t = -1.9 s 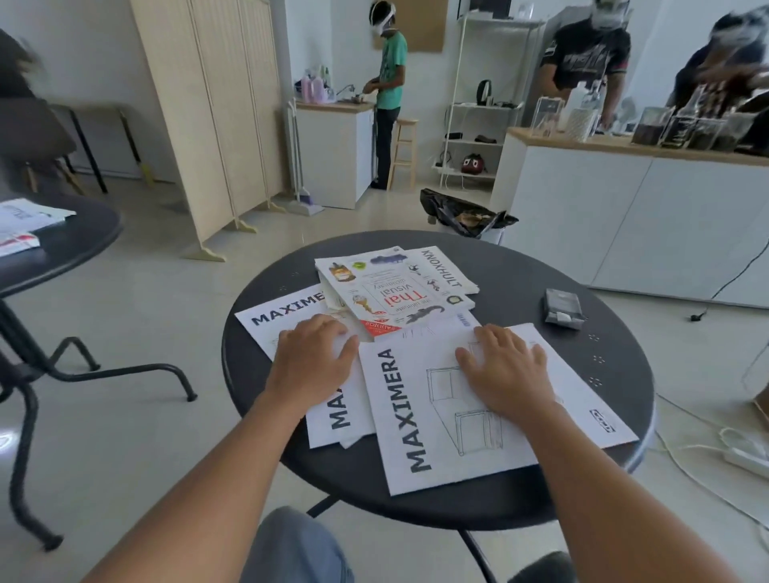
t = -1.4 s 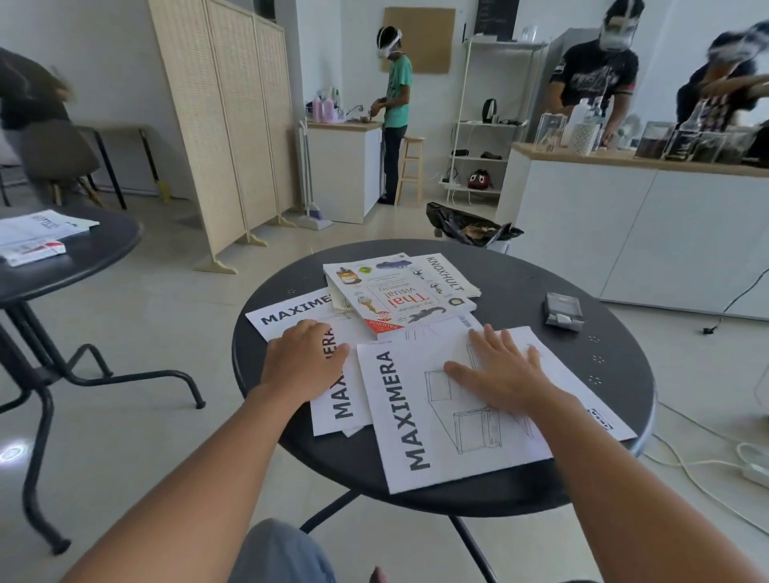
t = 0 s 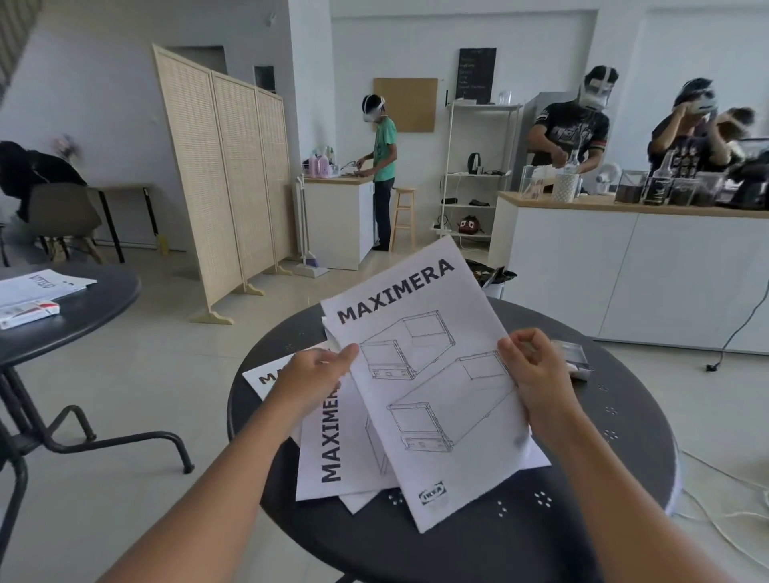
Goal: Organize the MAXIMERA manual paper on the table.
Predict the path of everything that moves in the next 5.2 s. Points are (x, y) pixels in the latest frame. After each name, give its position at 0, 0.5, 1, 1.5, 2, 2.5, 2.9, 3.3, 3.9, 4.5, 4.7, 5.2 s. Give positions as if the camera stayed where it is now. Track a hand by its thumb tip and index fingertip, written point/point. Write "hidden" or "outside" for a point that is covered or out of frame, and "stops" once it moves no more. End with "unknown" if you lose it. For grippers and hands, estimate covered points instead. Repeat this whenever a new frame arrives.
white MAXIMERA manual: (430, 375) (445, 339) (471, 332) (464, 344) (462, 348) (470, 342) (477, 339) (481, 336) (486, 339) hidden hidden hidden
white MAXIMERA manual: (367, 433) (367, 433) (367, 433) (432, 440) (435, 441) (434, 411) (411, 416) (323, 338) (391, 347) (469, 332) (466, 307) (465, 301)
left hand: (358, 345)/(349, 362) (394, 343)/(400, 325) (363, 377)/(343, 363) (361, 446)/(318, 414) (354, 462)/(318, 411) (448, 399)/(379, 375) (367, 418)/(353, 388) (260, 323)/(281, 307) (317, 330)/(328, 323) (417, 356)/(392, 327) (405, 345)/(391, 316) (410, 334)/(406, 318)
right hand: (498, 339)/(506, 347) (489, 361)/(476, 351) (503, 356)/(499, 343) (496, 368)/(494, 354) (495, 369)/(492, 353) (500, 366)/(498, 349) (507, 361)/(505, 347) (512, 359)/(508, 347) (512, 349)/(499, 349) (503, 351)/(497, 342) (513, 354)/(504, 337) (499, 342)/(499, 330)

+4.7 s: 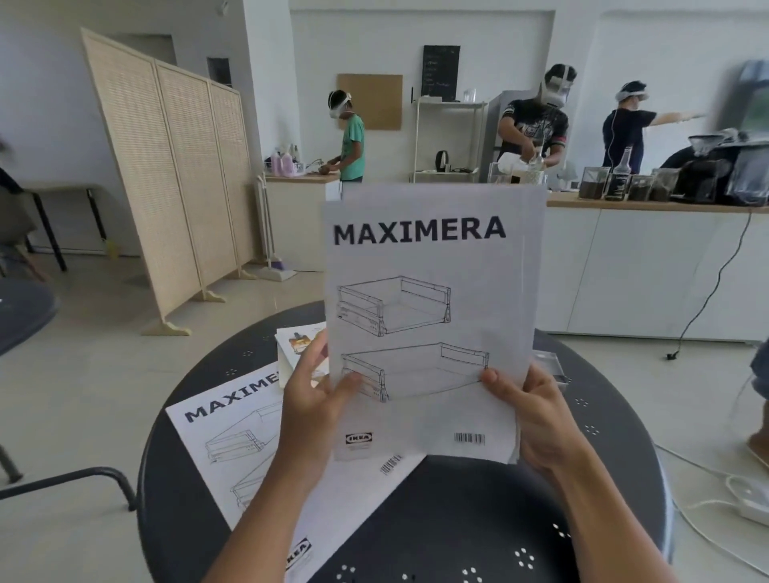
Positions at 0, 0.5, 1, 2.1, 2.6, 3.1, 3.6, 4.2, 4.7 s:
white MAXIMERA manual: (427, 331) (424, 323) (427, 316) (430, 369) (428, 372) (430, 366) (429, 369) (479, 341) (494, 319)
white MAXIMERA manual: (276, 463) (276, 463) (276, 463) (291, 461) (311, 446) (253, 397) (231, 297) (382, 359) (388, 326)
left hand: (360, 372)/(343, 337) (364, 361)/(360, 340) (354, 363)/(357, 345) (256, 444)/(204, 427) (262, 433)/(244, 423) (198, 374)/(218, 356) (153, 307)/(166, 282) (327, 349)/(317, 327) (336, 357)/(319, 329)
right hand: (485, 378)/(475, 356) (469, 362)/(469, 349) (475, 355)/(475, 344) (472, 385)/(465, 376) (469, 386)/(461, 376) (473, 382)/(464, 373) (471, 381)/(460, 376) (466, 382)/(451, 375) (468, 372)/(459, 359)

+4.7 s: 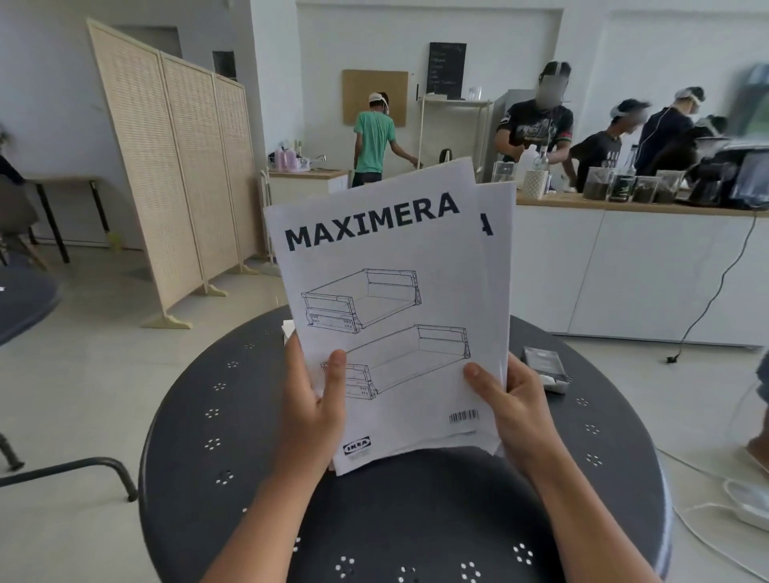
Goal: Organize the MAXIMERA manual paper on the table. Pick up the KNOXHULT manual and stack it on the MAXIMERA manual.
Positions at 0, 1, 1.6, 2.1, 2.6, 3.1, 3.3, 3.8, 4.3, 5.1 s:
white MAXIMERA manual: (390, 319) (410, 325) (417, 335) (415, 392) (421, 397) (422, 392) (423, 391) (425, 388) (405, 411) (425, 395)
cream KNOXHULT manual: hidden hidden hidden hidden (399, 317) (355, 333) (355, 334) (337, 349) (306, 414) (326, 398)
Thai visual dictionary book: (288, 329) (288, 329) (288, 329) (288, 329) (288, 329) (324, 367) (326, 367) (333, 392) (312, 415) (337, 390)
left hand: (338, 349)/(321, 321) (355, 352)/(340, 328) (363, 363)/(346, 340) (357, 380)/(361, 387) (311, 377)/(306, 363) (329, 384)/(332, 409) (319, 384)/(313, 375) (320, 390)/(315, 381) (296, 380)/(305, 375) (314, 399)/(300, 384)
right hand: (469, 367)/(461, 354) (495, 353)/(473, 358) (477, 362)/(474, 347) (456, 400)/(449, 386) (468, 394)/(460, 390) (473, 391)/(465, 386) (472, 393)/(464, 387) (480, 387)/(470, 375) (464, 397)/(446, 389) (483, 391)/(471, 383)

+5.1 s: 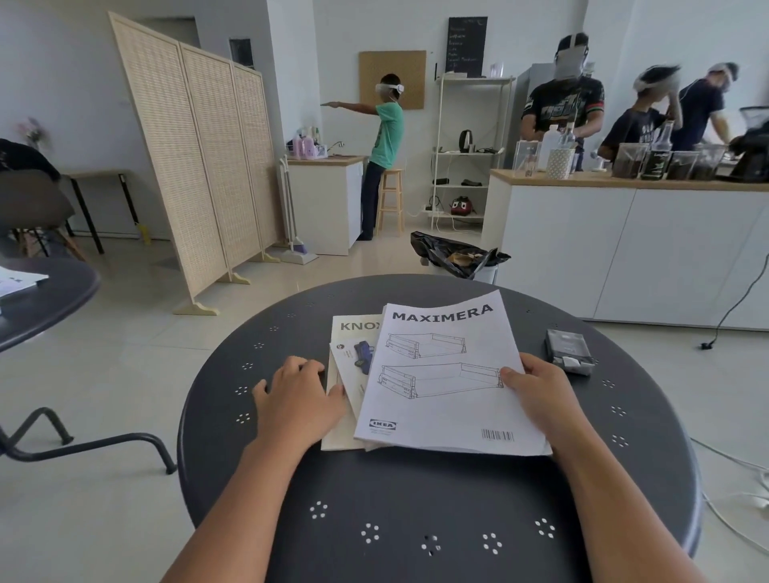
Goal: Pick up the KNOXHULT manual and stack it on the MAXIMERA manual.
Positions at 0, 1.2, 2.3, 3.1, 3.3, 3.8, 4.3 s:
white MAXIMERA manual: (447, 375) (445, 372) (456, 373) (525, 399) (527, 319) (353, 256) (355, 256)
cream KNOXHULT manual: (348, 379) (314, 348) (354, 305) (435, 338) (430, 328) (446, 315) (451, 306)
left hand: (337, 379)/(323, 365) (274, 348)/(279, 336) (298, 350)/(302, 332) (346, 333)/(362, 324) (387, 371)/(378, 337) (393, 354)/(375, 333) (393, 351)/(378, 328)
right hand: (505, 373)/(493, 365) (493, 369)/(491, 362) (504, 366)/(490, 368) (502, 347)/(500, 319) (503, 342)/(506, 308) (504, 339)/(497, 320) (480, 358)/(482, 338)

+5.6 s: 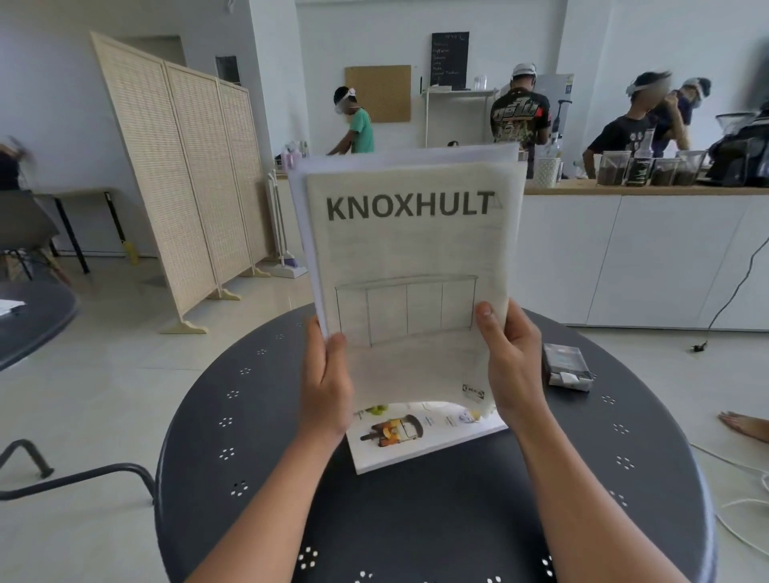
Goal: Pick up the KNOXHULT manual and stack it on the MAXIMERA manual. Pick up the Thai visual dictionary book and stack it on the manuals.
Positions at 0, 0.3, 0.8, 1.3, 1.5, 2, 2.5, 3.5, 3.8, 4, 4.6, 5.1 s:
cream KNOXHULT manual: (411, 301) (415, 300) (416, 303) (472, 322) (475, 328) (462, 352) (479, 338) (448, 344) (395, 242) (393, 233) (387, 215) (386, 218)
Thai visual dictionary book: (415, 427) (415, 427) (415, 427) (418, 410) (410, 414) (398, 434) (332, 360) (342, 347) (372, 360) (372, 357) (383, 348) (386, 338)
left hand: (342, 331)/(346, 312) (349, 340)/(358, 322) (353, 344)/(357, 324) (402, 419)/(363, 371) (392, 414)/(358, 394) (382, 434)/(334, 419) (294, 376)/(278, 352) (295, 373)/(285, 346) (321, 381)/(305, 349) (325, 378)/(300, 341) (325, 368)/(299, 334) (332, 364)/(325, 342)
right hand: (480, 298)/(467, 316) (482, 313)/(465, 316) (460, 326)/(462, 317) (511, 339)/(515, 330) (515, 344)/(518, 333) (505, 362)/(504, 355) (519, 355)/(518, 345) (469, 357)/(460, 343) (460, 344)/(437, 341) (429, 372)/(429, 344) (451, 346)/(442, 335) (454, 344)/(454, 334)

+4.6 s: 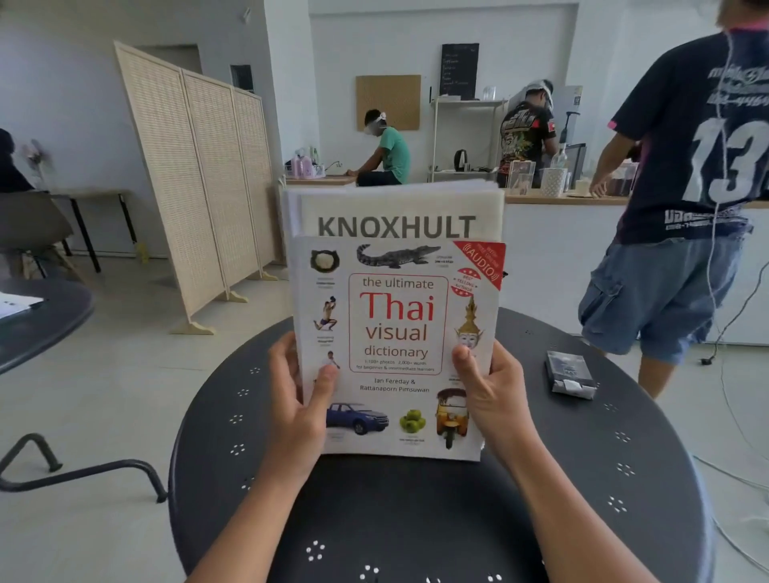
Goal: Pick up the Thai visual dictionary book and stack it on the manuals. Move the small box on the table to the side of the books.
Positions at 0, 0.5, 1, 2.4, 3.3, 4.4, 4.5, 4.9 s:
cream KNOXHULT manual: (396, 222) (395, 226) (385, 245) hidden hidden hidden hidden hidden
Thai visual dictionary book: (390, 349) (393, 339) (387, 356) (383, 395) (372, 393) stops
small dark box: (571, 375) (571, 375) (571, 375) (571, 375) (571, 375) (478, 385) stops
left hand: (334, 368)/(310, 334) (340, 364)/(334, 343) (321, 383)/(326, 359) (321, 394)/(318, 410) (364, 405)/(352, 392) (353, 407)/(352, 399) stops
right hand: (456, 349)/(447, 338) (458, 347)/(458, 338) (444, 367)/(443, 355) (424, 394)/(429, 383) (472, 381)/(471, 369) (515, 411)/(489, 384) (515, 402)/(496, 376) (481, 392)/(475, 369)

